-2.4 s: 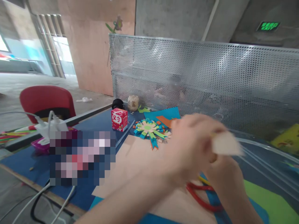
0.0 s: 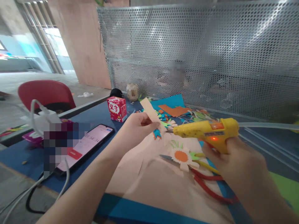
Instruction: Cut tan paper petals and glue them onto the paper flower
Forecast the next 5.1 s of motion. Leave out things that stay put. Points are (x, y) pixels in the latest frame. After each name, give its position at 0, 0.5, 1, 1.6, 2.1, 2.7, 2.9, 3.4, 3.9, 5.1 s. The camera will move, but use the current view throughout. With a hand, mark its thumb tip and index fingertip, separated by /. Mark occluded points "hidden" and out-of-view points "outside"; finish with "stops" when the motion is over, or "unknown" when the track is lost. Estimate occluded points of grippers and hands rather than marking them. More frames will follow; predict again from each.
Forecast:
yellow hot glue gun: (211, 132) (210, 130) (229, 135) (251, 157) stops
tan paper petal strip: (152, 114) (153, 117) (158, 121) (161, 122) (156, 118) (155, 116) (157, 117) (158, 116) (155, 129) (150, 148)
paper flower with orange center: (181, 156) (181, 156) (181, 156) (181, 154) (185, 147) (187, 145) stops
left hand: (161, 124)/(163, 127) (161, 123)/(162, 127) (165, 127)/(164, 130) (166, 127)/(165, 131) (160, 119)/(159, 121) (171, 124)/(170, 130) (173, 126)/(172, 132) (174, 125)/(170, 131) (177, 131)/(175, 129) (183, 142)/(176, 139)
right hand: (208, 142)/(214, 147) (205, 142)/(213, 145) (224, 136)/(233, 139) (182, 155)/(191, 152) (187, 145)/(195, 140) (190, 142)/(198, 140) (191, 143)/(197, 137) (191, 142)/(196, 136) (192, 143)/(196, 137) (190, 145)/(194, 141)

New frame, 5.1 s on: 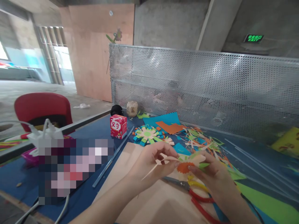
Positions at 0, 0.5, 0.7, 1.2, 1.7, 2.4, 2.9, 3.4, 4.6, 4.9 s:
tan paper petal strip: (153, 169) (155, 175) (154, 174) (152, 172) (162, 154) (158, 145) (184, 184) (176, 208) (167, 144) (170, 151)
paper flower with orange center: (185, 166) (186, 166) (184, 167) (183, 169) (183, 167) (185, 163) (199, 180) (198, 178) (188, 163) (189, 162)
left hand: (181, 163)/(175, 160) (179, 165)/(177, 158) (176, 164)/(176, 158) (175, 165)/(177, 160) (171, 157)/(175, 159) (176, 155)/(175, 154) (177, 178)/(188, 184) (181, 184)/(188, 187) (157, 137)/(144, 126) (176, 158)/(167, 132)
right hand: (187, 165)/(191, 161) (187, 166)/(190, 161) (186, 167)/(188, 162) (185, 168)/(188, 163) (187, 164)/(187, 159) (188, 162)/(190, 158) (193, 180)/(201, 179) (195, 179)/(201, 177) (191, 160)/(191, 157) (192, 159)/(191, 155)

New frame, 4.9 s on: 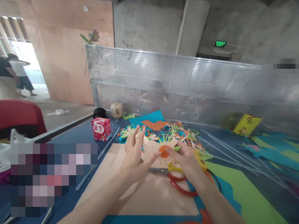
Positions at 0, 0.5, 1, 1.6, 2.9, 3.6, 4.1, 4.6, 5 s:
tan paper petal strip: (149, 144) (151, 148) (151, 148) (152, 148) (147, 153) (141, 147) (143, 145) (145, 146) (143, 142)
paper flower with orange center: (164, 151) (163, 153) (164, 152) (165, 149) (144, 133) (137, 129) (141, 130) stops
red and yellow scissors: (172, 175) (172, 175) (172, 175) (172, 175) (172, 174) (192, 163) (178, 164) (173, 167) (171, 169)
left hand: (154, 150)/(146, 128) (158, 155)/(150, 130) (156, 148)/(153, 133) (160, 159)/(153, 132) (141, 136)/(138, 139) (133, 131)/(132, 134) (137, 133)/(135, 135) stops
right hand: (167, 148)/(168, 145) (164, 150)/(164, 146) (165, 149)/(166, 147) (169, 148)/(171, 147) (183, 180)/(179, 173) (187, 173)/(194, 159) (173, 178)/(181, 162) (170, 180)/(176, 166) (170, 181)/(175, 168)

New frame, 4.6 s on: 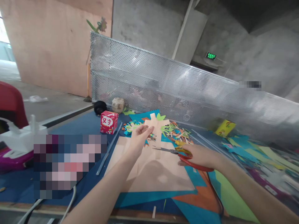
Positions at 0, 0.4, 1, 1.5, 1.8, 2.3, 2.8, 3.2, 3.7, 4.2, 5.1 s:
paper flower with orange center: (156, 125) (156, 124) (154, 124) (150, 123) (150, 123) (151, 124) (152, 124) stops
red and yellow scissors: (180, 154) (179, 156) (179, 156) (174, 159) (177, 156) stops
right hand: (178, 164)/(179, 155) (178, 165)/(178, 157) (177, 165)/(187, 161) (176, 157)/(176, 154) (158, 157)/(152, 152) (156, 162)/(152, 160) (170, 164)/(165, 162) (173, 163)/(167, 158) (172, 168)/(167, 164) (171, 146)/(169, 142) (168, 142)/(163, 135)

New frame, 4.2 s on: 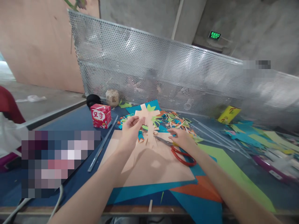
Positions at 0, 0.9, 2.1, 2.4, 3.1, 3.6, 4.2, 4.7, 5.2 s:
right hand: (170, 137)/(167, 133) (167, 133)/(161, 126) (161, 128)/(158, 126) (166, 123)/(163, 120) (163, 153)/(164, 140) (163, 150)/(161, 146) (170, 154)/(168, 158) (172, 167)/(169, 169) (178, 163)/(175, 164)

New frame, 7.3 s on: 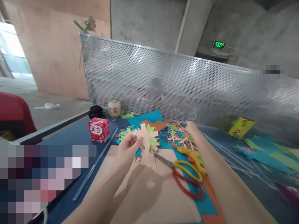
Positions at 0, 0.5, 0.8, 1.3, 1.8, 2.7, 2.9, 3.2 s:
yellow hot glue gun: (193, 158) (193, 158) (193, 158) (193, 158) (193, 158) (194, 157) (200, 151) (211, 138)
tan paper petal strip: (146, 151) (152, 156) (156, 158) (157, 162) (160, 168) (154, 159) (155, 156) (155, 154)
paper flower with orange center: (146, 135) (145, 136) (152, 141) (154, 143) (156, 145) (145, 141) stops
left hand: (144, 138)/(139, 138) (145, 139)/(140, 141) (152, 145)/(144, 144) (158, 152)/(152, 143) (157, 153)/(151, 146) (147, 147)/(144, 145) (148, 145)/(144, 144) (147, 143)/(143, 141)

